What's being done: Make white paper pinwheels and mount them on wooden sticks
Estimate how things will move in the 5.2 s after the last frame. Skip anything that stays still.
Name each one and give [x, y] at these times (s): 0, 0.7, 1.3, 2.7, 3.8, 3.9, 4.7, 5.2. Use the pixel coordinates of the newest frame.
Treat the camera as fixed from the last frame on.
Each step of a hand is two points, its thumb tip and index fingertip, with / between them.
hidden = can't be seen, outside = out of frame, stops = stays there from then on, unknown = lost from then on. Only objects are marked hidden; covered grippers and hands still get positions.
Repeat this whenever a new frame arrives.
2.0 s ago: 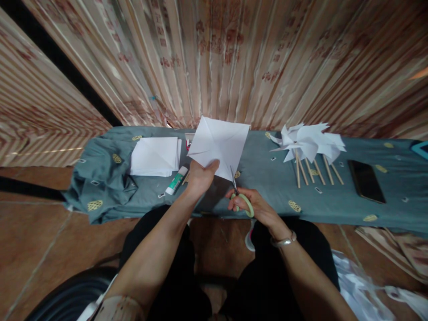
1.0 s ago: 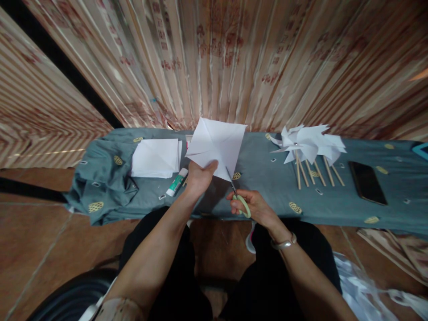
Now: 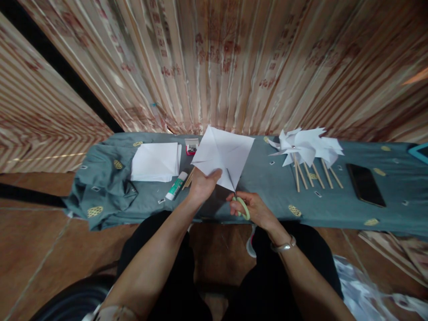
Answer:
white paper square with diagonal cuts: [221, 155] [224, 157] [226, 158] [227, 160] [216, 160] [220, 163] [215, 168] [226, 175]
green-handled scissors: [237, 197] [238, 197] [239, 197] [240, 197] [261, 192] [269, 189] [273, 186] [275, 183]
left hand: [221, 169]/[217, 164] [222, 172]/[217, 163] [223, 174]/[219, 165] [224, 177]/[221, 169] [219, 172]/[210, 158] [223, 174]/[214, 161] [218, 183]/[206, 169] [231, 192]/[225, 188]
right hand: [228, 204]/[228, 205] [228, 204]/[228, 204] [228, 204]/[229, 205] [228, 205]/[234, 207] [256, 200]/[261, 192] [265, 194]/[271, 186] [272, 192]/[279, 186] [277, 190]/[283, 184]

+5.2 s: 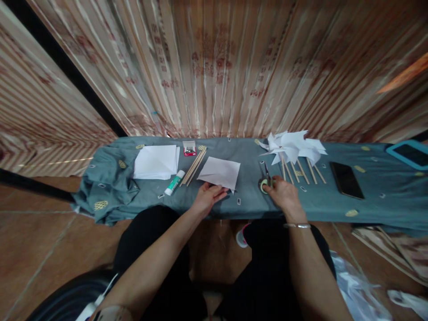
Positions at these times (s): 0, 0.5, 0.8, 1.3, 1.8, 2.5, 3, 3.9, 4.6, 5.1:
green and white glue stick: [175, 183] [175, 183] [175, 183] [175, 183] [175, 183] [175, 183] [175, 183] [175, 183] [172, 174] [197, 160]
left hand: [223, 187]/[218, 183] [223, 189]/[230, 182] [222, 189]/[224, 179] [224, 191]/[225, 179] [222, 190]/[223, 181] [209, 186]/[213, 173] [210, 184]/[214, 173] [209, 188]/[212, 185] [179, 169]/[179, 162] [194, 159]/[193, 155]
right hand: [266, 185]/[272, 181] [269, 180]/[270, 181] [237, 172]/[235, 166] [229, 174]/[232, 167] [219, 164]/[224, 156] [228, 159]/[232, 153] [217, 170]/[219, 160] [192, 164]/[188, 163] [222, 165]/[219, 164] [200, 167]/[202, 164]

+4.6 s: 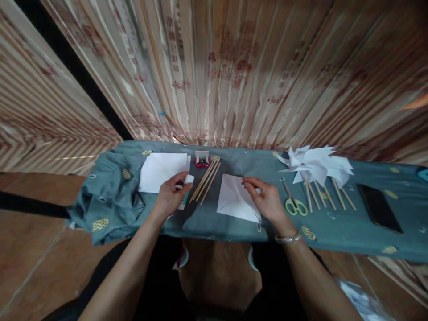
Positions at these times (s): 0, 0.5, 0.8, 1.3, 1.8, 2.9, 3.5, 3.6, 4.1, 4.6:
green and white glue stick: [185, 191] [218, 179] [231, 179] [263, 176] [255, 186] [251, 187] [251, 189] [250, 189] stops
left hand: [194, 184]/[192, 176] [214, 178]/[211, 170] [226, 186]/[222, 178] [228, 190]/[231, 185] [236, 208]/[239, 207] stops
right hand: [244, 184]/[239, 181] [221, 188]/[221, 181] [235, 179]/[233, 175] [262, 173]/[261, 178] [246, 190]/[249, 188] [245, 192]/[247, 191] [245, 194]/[246, 192] [244, 193]/[246, 192] [242, 193]/[243, 191] [242, 191]/[243, 189]

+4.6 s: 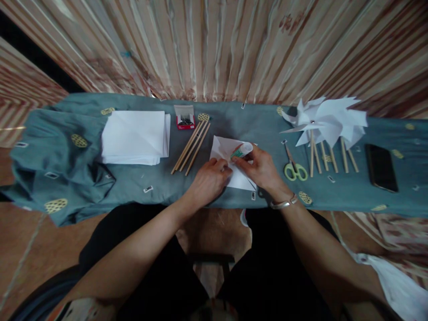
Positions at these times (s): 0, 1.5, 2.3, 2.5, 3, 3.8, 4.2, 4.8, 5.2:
green and white glue stick: [241, 152] [245, 151] [246, 153] [245, 154] [244, 154] [241, 154] [264, 136] [230, 145] [224, 148]
left hand: [227, 176]/[229, 175] [226, 176]/[228, 176] [227, 177]/[229, 176] [226, 177]/[228, 176] [227, 176]/[229, 176] [226, 177]/[229, 175] [227, 175]/[233, 173] [209, 145]/[214, 138] [206, 147]/[212, 138]
right hand: [234, 158]/[236, 155] [238, 157]/[240, 155] [238, 160]/[240, 157] [238, 161]/[240, 157] [237, 161]/[239, 158] [234, 161]/[236, 157] [254, 137]/[256, 137] [239, 141]/[233, 140] [230, 143]/[226, 140]

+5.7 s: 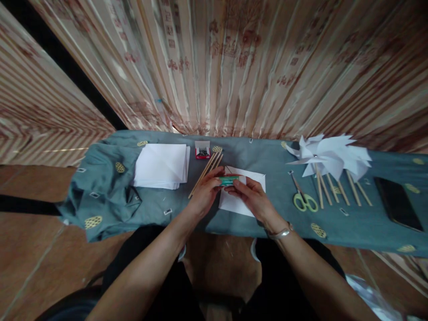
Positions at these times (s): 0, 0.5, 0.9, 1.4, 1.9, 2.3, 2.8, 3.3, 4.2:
white paper square with diagonal cuts: [241, 191] [241, 191] [241, 191] [247, 192] [247, 200] [246, 197] stops
green and white glue stick: [228, 180] [199, 176] [192, 181] [187, 183] stops
left hand: [223, 182]/[224, 171] [200, 183]/[198, 175] [196, 193]/[196, 181] [250, 215]/[251, 211] [244, 227]/[244, 227] [244, 224]/[249, 216] stops
right hand: [234, 181]/[229, 177] [245, 182]/[243, 177] [268, 193]/[261, 188] [266, 201]/[254, 194] [257, 227]/[252, 217] [251, 216]/[248, 217] [252, 215]/[250, 217] [255, 214]/[250, 215] [255, 215]/[241, 206]

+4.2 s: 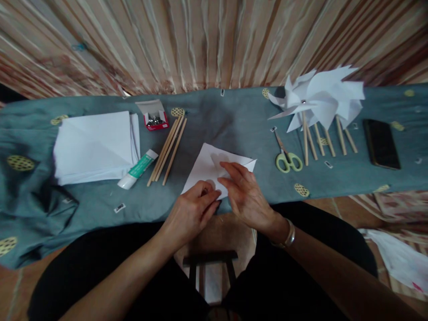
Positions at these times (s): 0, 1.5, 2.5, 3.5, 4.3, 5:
left hand: [216, 202]/[222, 194] [224, 210]/[229, 205] [220, 213]/[227, 203] [219, 212]/[225, 206] stops
right hand: [230, 190]/[212, 183] [248, 180]/[241, 179] [233, 190]/[230, 194] [231, 191]/[228, 195] [229, 195]/[220, 188] [228, 190]/[217, 189]

